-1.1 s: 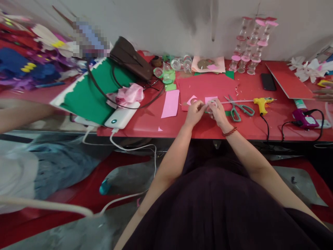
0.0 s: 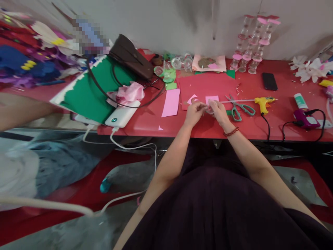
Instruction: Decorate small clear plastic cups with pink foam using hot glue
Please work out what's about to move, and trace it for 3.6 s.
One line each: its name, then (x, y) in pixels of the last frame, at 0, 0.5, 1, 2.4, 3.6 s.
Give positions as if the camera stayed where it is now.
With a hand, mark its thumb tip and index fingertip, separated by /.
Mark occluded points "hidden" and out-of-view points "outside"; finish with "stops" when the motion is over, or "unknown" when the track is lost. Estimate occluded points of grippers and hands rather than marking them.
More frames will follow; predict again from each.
left hand: (207, 107)/(206, 109) (204, 105)/(206, 110) (202, 104)/(204, 107) (189, 99)/(192, 103) (204, 107)/(206, 109)
right hand: (208, 98)/(210, 108) (211, 94)/(210, 108) (202, 103)/(207, 103) (208, 105)/(212, 111) (213, 96)/(209, 109)

